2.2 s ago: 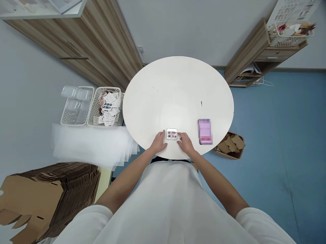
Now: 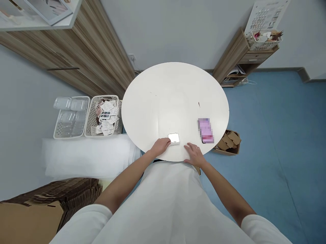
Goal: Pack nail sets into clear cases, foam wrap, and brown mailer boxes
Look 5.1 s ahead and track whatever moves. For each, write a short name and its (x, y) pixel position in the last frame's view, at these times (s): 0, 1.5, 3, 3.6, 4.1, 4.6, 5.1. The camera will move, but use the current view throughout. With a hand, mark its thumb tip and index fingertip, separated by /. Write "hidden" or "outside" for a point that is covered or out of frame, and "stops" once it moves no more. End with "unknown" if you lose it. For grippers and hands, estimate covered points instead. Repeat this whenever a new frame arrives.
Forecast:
left hand: (170, 142)/(171, 145) (171, 141)/(171, 137) (170, 147)/(173, 142) (166, 140)/(168, 137) (170, 144)/(174, 138) (169, 146)/(174, 138) (172, 146)/(173, 143)
right hand: (185, 161)/(185, 147) (178, 136)/(178, 136) (176, 146)/(175, 143) (179, 138)/(177, 135) (179, 137)/(179, 133) (177, 148)/(176, 140) (178, 147)/(177, 144)

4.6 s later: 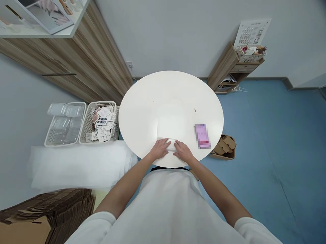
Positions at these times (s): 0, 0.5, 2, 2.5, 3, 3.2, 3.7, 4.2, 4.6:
white foam wrap sheet: (171, 126) (169, 134) stops
left hand: (167, 152)/(171, 143) (170, 152)/(171, 149) (166, 151)/(170, 145) (166, 151)/(169, 146) (163, 135)/(163, 133) (163, 137)/(165, 129) (173, 150)/(176, 139) (174, 154)/(177, 142) (174, 153)/(177, 142)
right hand: (174, 153)/(173, 146) (175, 152)/(175, 150) (177, 152)/(176, 143) (176, 152)/(174, 146) (179, 136)/(180, 134) (181, 137)/(186, 131) (180, 137)/(189, 134) (182, 140)/(182, 141) (179, 141)/(178, 139)

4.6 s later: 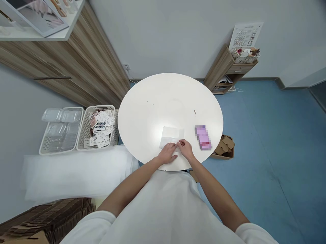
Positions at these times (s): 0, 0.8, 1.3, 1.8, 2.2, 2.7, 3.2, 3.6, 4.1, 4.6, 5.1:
white foam wrap sheet: (172, 138) (173, 138) (172, 137) (174, 137) (177, 136) (177, 136) (176, 136) (176, 136) (175, 147) (174, 143) (172, 139)
left hand: (176, 156)/(179, 145) (176, 159)/(178, 149) (167, 150)/(159, 149) (171, 146)/(168, 145) (178, 144)/(177, 143) (183, 155)/(186, 146) (180, 150)/(180, 139) (178, 151)/(180, 139) (173, 159)/(178, 148) (173, 150)/(174, 144) (169, 143)/(165, 141)
right hand: (181, 143)/(179, 142) (181, 149)/(179, 142) (179, 149)/(177, 140) (180, 147)/(176, 140) (180, 146)/(176, 141) (178, 139)/(179, 140) (180, 139)/(178, 139) (181, 148)/(177, 139) (179, 157)/(175, 148) (176, 149)/(176, 146) (174, 139)/(178, 134)

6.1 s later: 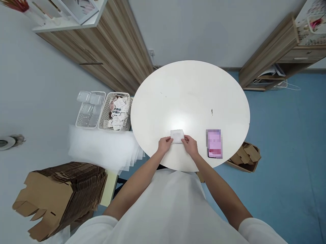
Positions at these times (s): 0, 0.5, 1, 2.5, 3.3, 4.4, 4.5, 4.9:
white foam wrap sheet: (177, 136) (157, 126) (142, 113) stops
brown cardboard mailer box: (43, 202) (43, 202) (43, 202) (43, 202) (43, 202) (43, 200) (39, 201) (35, 206)
left hand: (173, 139)/(172, 138) (152, 129)/(152, 126) (136, 116)/(137, 113) (144, 145)/(145, 141) (83, 191)/(84, 184) (53, 223)/(48, 217) (45, 227)/(47, 218) (31, 235)/(43, 224)
right hand: (183, 140)/(183, 136) (162, 131)/(164, 127) (145, 117)/(147, 115) (162, 145)/(164, 143) (118, 171)/(115, 167) (47, 190)/(49, 185) (44, 190)/(46, 185) (33, 195)/(41, 186)

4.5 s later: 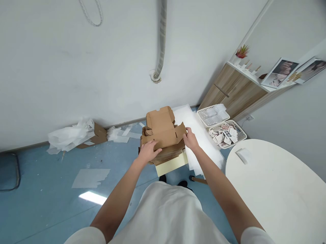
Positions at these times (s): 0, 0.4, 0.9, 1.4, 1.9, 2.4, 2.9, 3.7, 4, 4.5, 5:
brown cardboard mailer box: (163, 129) (163, 131) (190, 140) (280, 196) (264, 208) (265, 207) (273, 209) (264, 206) stops
left hand: (161, 150)/(160, 144) (163, 147)/(164, 148) (188, 160)/(184, 153) (240, 191)/(225, 178) (244, 198)/(239, 188) (244, 191)/(243, 186) (253, 200)/(256, 186) (248, 206)/(251, 209) (251, 207)/(255, 207) (252, 213)/(273, 205) (251, 212)/(271, 205)
right hand: (185, 135)/(184, 132) (183, 131)/(184, 130) (220, 144)/(217, 143) (317, 235)/(309, 228) outside outside outside (292, 221)/(290, 216) (294, 229)/(290, 220) (296, 232)/(290, 219) (264, 227)/(278, 212)

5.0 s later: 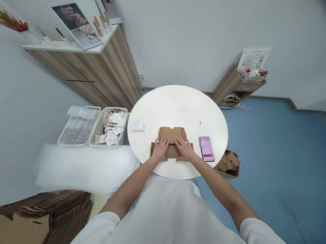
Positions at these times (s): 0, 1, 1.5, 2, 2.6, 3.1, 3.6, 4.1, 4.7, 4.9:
left hand: (168, 160)/(171, 141) (158, 151)/(159, 150) (162, 150)/(161, 150) (161, 150)/(160, 152) (159, 151)/(159, 152) (164, 160)/(158, 141) (164, 163)/(167, 143) stops
right hand: (177, 160)/(175, 141) (175, 160)/(173, 142) (175, 162)/(173, 143) (174, 164)/(172, 142) (175, 164)/(172, 143) (174, 163)/(172, 143) (175, 163)/(172, 143) (190, 154)/(194, 145) (181, 153)/(183, 147) (180, 152)/(183, 147)

